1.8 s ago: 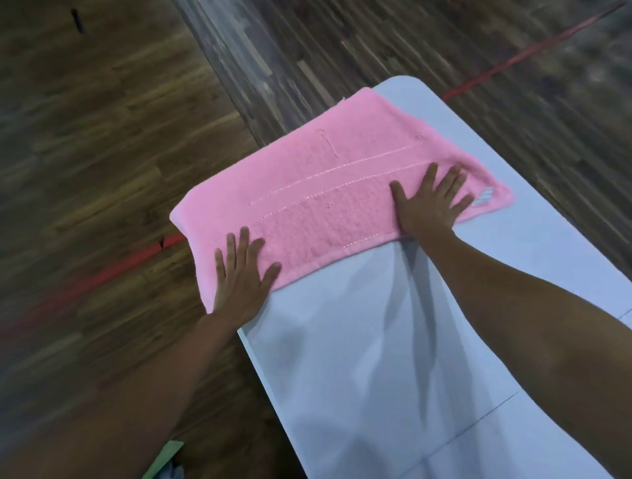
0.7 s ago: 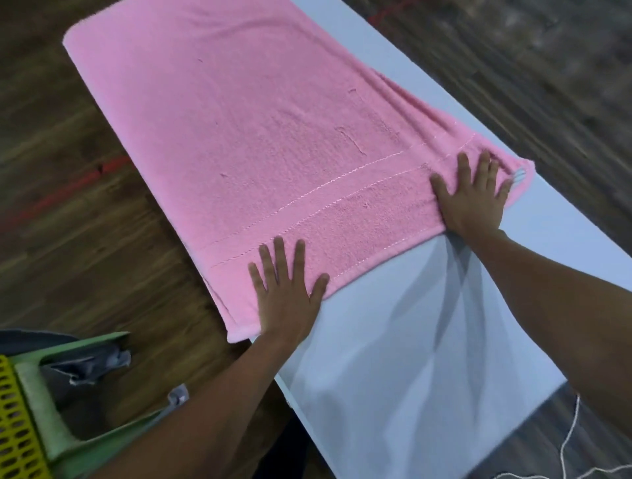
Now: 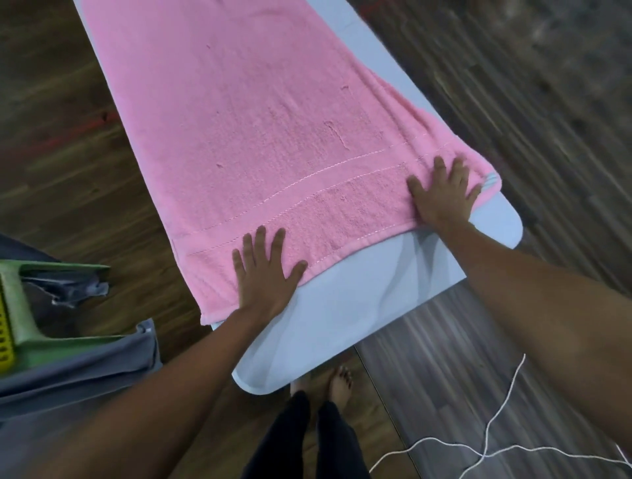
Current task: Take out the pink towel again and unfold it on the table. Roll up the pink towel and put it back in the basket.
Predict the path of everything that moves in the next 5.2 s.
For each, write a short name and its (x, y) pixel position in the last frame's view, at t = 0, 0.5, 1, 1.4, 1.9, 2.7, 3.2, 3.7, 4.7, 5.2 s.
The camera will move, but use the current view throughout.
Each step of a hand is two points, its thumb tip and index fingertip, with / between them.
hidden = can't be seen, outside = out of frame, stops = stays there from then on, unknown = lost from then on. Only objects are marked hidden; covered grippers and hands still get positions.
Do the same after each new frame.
pink towel: (252, 89) (247, 111) (247, 111) (247, 111) (247, 111) (211, 130) (210, 134) (213, 129) (214, 122) (212, 117)
left hand: (300, 260)/(278, 230) (413, 243)/(407, 245) outside outside (486, 24)/(485, 30) (419, 118)/(409, 120) (472, 136)/(435, 128) (451, 147)/(455, 143) (471, 116)/(462, 122) (472, 124)/(465, 126)
right hand: (415, 176)/(441, 160) (465, 268)/(455, 262) outside outside (509, 30)/(500, 33) (399, 76)/(389, 95) (371, 90)/(370, 103) (438, 103)/(433, 112) (450, 119)/(443, 123) (439, 88)/(432, 98)

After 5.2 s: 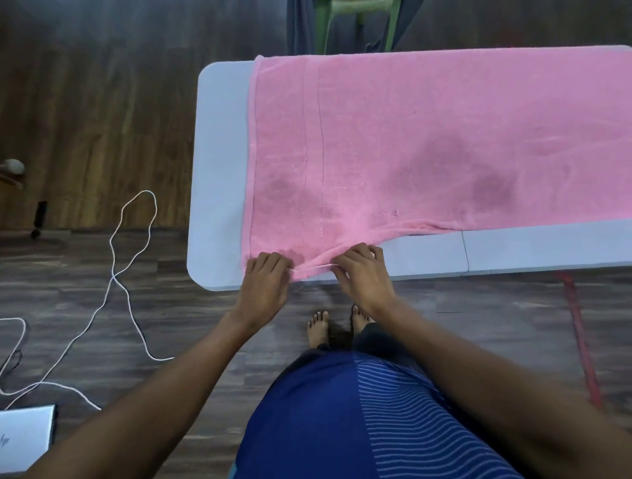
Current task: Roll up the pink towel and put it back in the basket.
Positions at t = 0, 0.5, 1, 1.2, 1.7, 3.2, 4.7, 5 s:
pink towel: (449, 146) (453, 151) (456, 149) (459, 149) (452, 164) (478, 165) (487, 164) (485, 162)
left hand: (289, 273)/(291, 266) (318, 278)/(320, 276) (381, 276)/(384, 273) (373, 288)/(376, 283) (450, 283)/(452, 284) outside/(617, 259) outside outside
right hand: (338, 267)/(337, 266) (387, 271)/(386, 267) (424, 274)/(425, 270) (464, 270)/(465, 267) (504, 280)/(513, 277) outside outside outside

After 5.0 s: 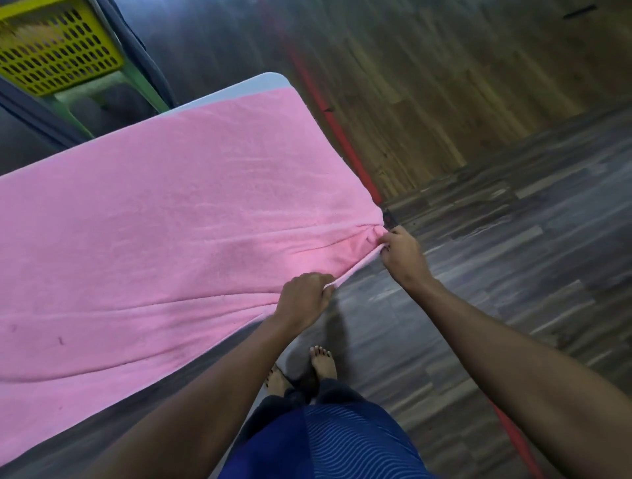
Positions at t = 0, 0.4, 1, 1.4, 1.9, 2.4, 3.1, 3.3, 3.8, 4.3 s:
pink towel: (143, 247) (149, 246) (162, 243) (165, 241) (173, 248) (189, 246) (179, 214) stops
left hand: (331, 283)/(330, 288) (353, 289)/(351, 290) (369, 278)/(365, 270) (362, 255)/(362, 254) (358, 266)/(354, 267) (386, 282)/(384, 280) (215, 355)/(218, 347) (88, 474)/(99, 459) outside outside
right hand: (385, 251)/(379, 247) (368, 237)/(378, 238) (378, 243)/(382, 239) (380, 247)/(369, 240) (399, 222)/(396, 225) (432, 263)/(421, 266) (252, 304)/(241, 320) (134, 396)/(118, 422) outside outside

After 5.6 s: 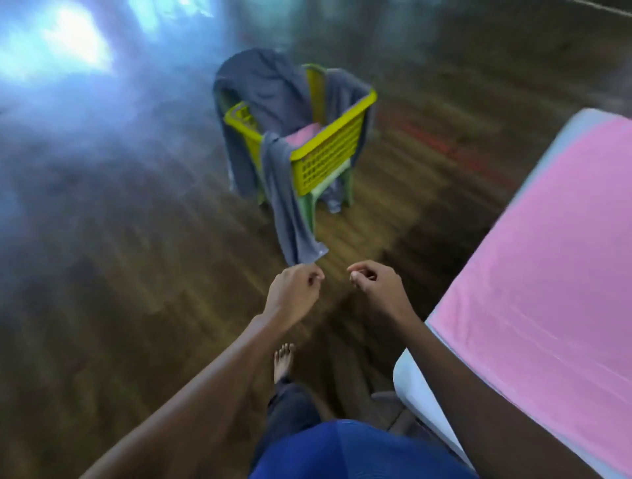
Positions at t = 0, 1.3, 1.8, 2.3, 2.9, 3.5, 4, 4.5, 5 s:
pink towel: (563, 286) (563, 286) (563, 286) (613, 260) outside outside (624, 227) (619, 230) (619, 247)
left hand: (315, 276)/(325, 277) (579, 102)/(579, 111) (604, 97)/(605, 105) (577, 107)/(591, 111) (572, 97)/(573, 102) (563, 146)/(564, 151) (533, 166)/(532, 171) (532, 183)/(532, 190) (488, 263)/(500, 275)
right hand: (354, 277)/(347, 276) (583, 131)/(581, 127) (597, 119)/(599, 123) (573, 137)/(582, 138) (563, 125)/(562, 128) (539, 181)/(545, 185) (506, 214)/(508, 214) (500, 214)/(501, 218) (455, 293)/(477, 305)

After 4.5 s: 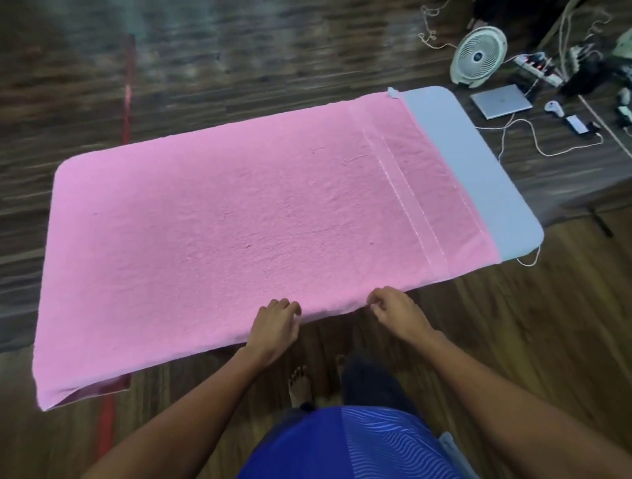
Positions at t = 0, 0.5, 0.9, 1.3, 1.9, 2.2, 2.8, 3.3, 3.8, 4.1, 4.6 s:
pink towel: (267, 227) (272, 220) (269, 226) (274, 231) (274, 231) (274, 231) (274, 231) (273, 226) (273, 218) (273, 213) (286, 211)
left hand: (297, 316)/(299, 310) (419, 270)/(414, 257) (433, 293)/(435, 293) (461, 251)/(458, 249) (496, 155)/(493, 155) (508, 130)/(504, 131) (455, 183)/(448, 182) (478, 209)/(459, 209) (490, 226)/(470, 223) (500, 240)/(486, 240) (507, 234)/(504, 240)
right hand: (374, 304)/(370, 301) (460, 268)/(448, 249) (481, 279)/(473, 279) (489, 250)/(483, 248) (525, 151)/(519, 154) (529, 115)/(521, 122) (448, 110)/(440, 119) (418, 111)/(411, 120) (425, 95)/(418, 105) (423, 94)/(417, 99) (429, 93)/(423, 102)

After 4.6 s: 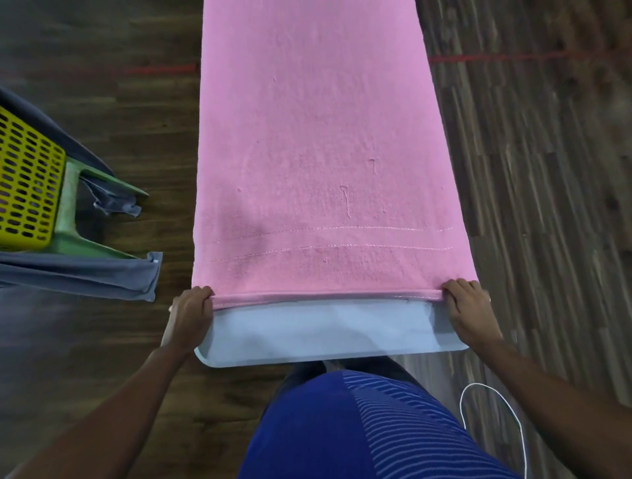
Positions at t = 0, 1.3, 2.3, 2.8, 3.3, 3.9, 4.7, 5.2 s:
left hand: (204, 296)/(209, 304) (220, 291)/(227, 281) (231, 292)/(235, 277) (231, 276)/(229, 278) (232, 278)/(234, 274) (240, 285)/(245, 267) (213, 284)/(215, 261) (208, 266)/(198, 249)
right hand: (450, 292)/(444, 292) (434, 282)/(428, 276) (420, 286)/(417, 269) (417, 268)/(420, 261) (411, 265)/(410, 261) (410, 274)/(408, 256) (415, 265)/(410, 247) (411, 261)/(411, 247)

